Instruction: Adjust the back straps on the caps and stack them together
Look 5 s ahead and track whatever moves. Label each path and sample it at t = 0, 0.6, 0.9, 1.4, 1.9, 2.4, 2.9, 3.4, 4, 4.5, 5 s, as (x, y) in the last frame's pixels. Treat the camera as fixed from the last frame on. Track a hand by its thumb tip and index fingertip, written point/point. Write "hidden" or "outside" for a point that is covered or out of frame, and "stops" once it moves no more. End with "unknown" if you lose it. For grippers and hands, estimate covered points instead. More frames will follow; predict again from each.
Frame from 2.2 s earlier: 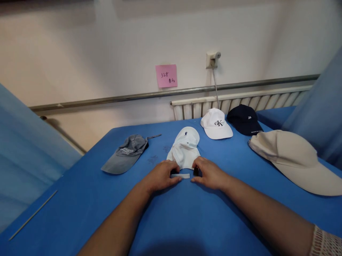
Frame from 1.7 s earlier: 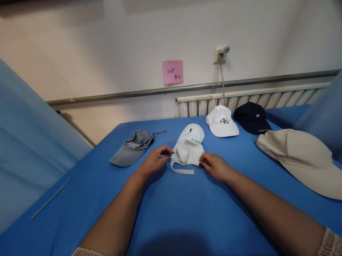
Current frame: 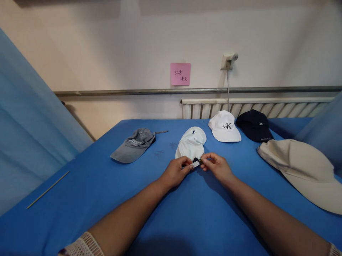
left hand: (193, 166)/(193, 167) (193, 168)/(194, 169) (193, 167)/(194, 169) (194, 167)/(194, 168) (191, 167)/(193, 164) (194, 168)/(197, 163) (194, 169)/(193, 167) (192, 164)/(190, 162) (193, 166)/(191, 164) (194, 166)/(192, 160) (197, 166)/(195, 159)
right hand: (201, 159)/(202, 160) (200, 162)/(200, 163) (199, 163)/(199, 163) (197, 165)/(197, 164) (199, 162)/(199, 162) (198, 163)/(198, 163) (198, 162)/(200, 165) (200, 160)/(201, 156) (200, 160)/(202, 162) (202, 157)/(204, 159) (200, 159)/(202, 161)

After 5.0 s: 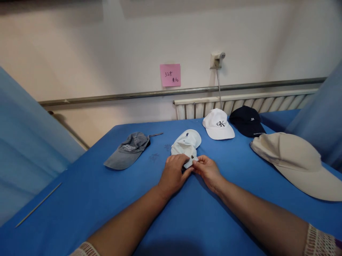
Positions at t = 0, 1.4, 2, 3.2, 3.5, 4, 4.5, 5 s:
right hand: (193, 160)/(197, 161) (192, 165)/(194, 162) (194, 159)/(197, 164) (196, 156)/(199, 161) (196, 155)/(199, 162) (196, 155)/(195, 158) (195, 154)/(198, 161) (193, 155)/(197, 162)

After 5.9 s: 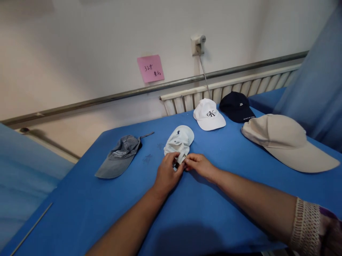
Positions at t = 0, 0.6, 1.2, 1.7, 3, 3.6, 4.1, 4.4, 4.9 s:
left hand: (183, 164)/(181, 155) (184, 165)/(184, 157) (185, 164)/(184, 157) (185, 162)/(184, 157) (181, 161)/(177, 168) (182, 162)/(180, 167) (186, 162)/(183, 167) (185, 162)/(181, 169) (185, 163)/(179, 171)
right hand: (183, 160)/(183, 163) (188, 154)/(186, 152) (186, 155)/(191, 158) (188, 156)/(191, 157) (185, 162)/(184, 159) (185, 158)/(188, 157) (186, 158)/(187, 156) (187, 160)/(186, 160) (187, 161)/(185, 158)

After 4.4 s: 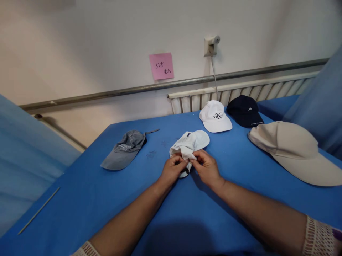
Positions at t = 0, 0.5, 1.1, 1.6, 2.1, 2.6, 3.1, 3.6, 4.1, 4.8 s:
pale blue cap with polo logo: (189, 144) (188, 145) (189, 145) (190, 145) (188, 144) (192, 144) (191, 147) (190, 151) (179, 159) (171, 162)
left hand: (189, 160)/(185, 167) (189, 162)/(183, 169) (186, 159)/(182, 166) (188, 159)/(183, 161) (181, 162)/(182, 156) (181, 163)/(185, 159) (176, 155)/(174, 147) (176, 149)/(178, 148) (162, 148)/(162, 143) (157, 154)/(158, 149)
right hand: (192, 159)/(190, 159) (191, 160)/(189, 157) (190, 161)/(188, 159) (190, 160)/(190, 156) (191, 157)/(194, 161) (196, 153)/(196, 150) (197, 151)/(192, 147) (194, 163)/(188, 153) (186, 174)/(180, 167) (195, 156)/(195, 164)

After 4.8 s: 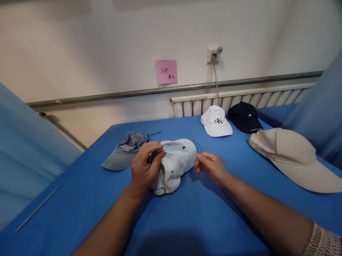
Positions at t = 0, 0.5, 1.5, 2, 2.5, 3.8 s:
pale blue cap with polo logo: (174, 162) (183, 177) (186, 181) (180, 167) (182, 172) (176, 172)
left hand: (161, 154)/(162, 149) (158, 152)/(160, 143) (174, 158)/(176, 148) (154, 147)/(153, 141) (159, 147)/(159, 142) (162, 148)/(162, 149)
right hand: (197, 158)/(196, 166) (195, 165)/(195, 164) (196, 166)/(197, 165) (197, 162)/(198, 162) (193, 158)/(194, 161) (201, 153)/(199, 153)

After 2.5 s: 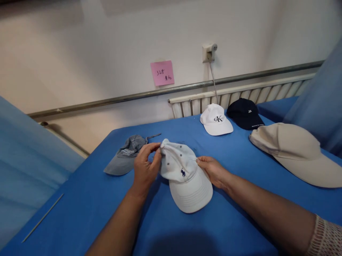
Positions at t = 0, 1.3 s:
left hand: (159, 151)/(159, 145) (163, 151)/(163, 151)
right hand: (194, 159)/(195, 162) (202, 153)/(200, 154)

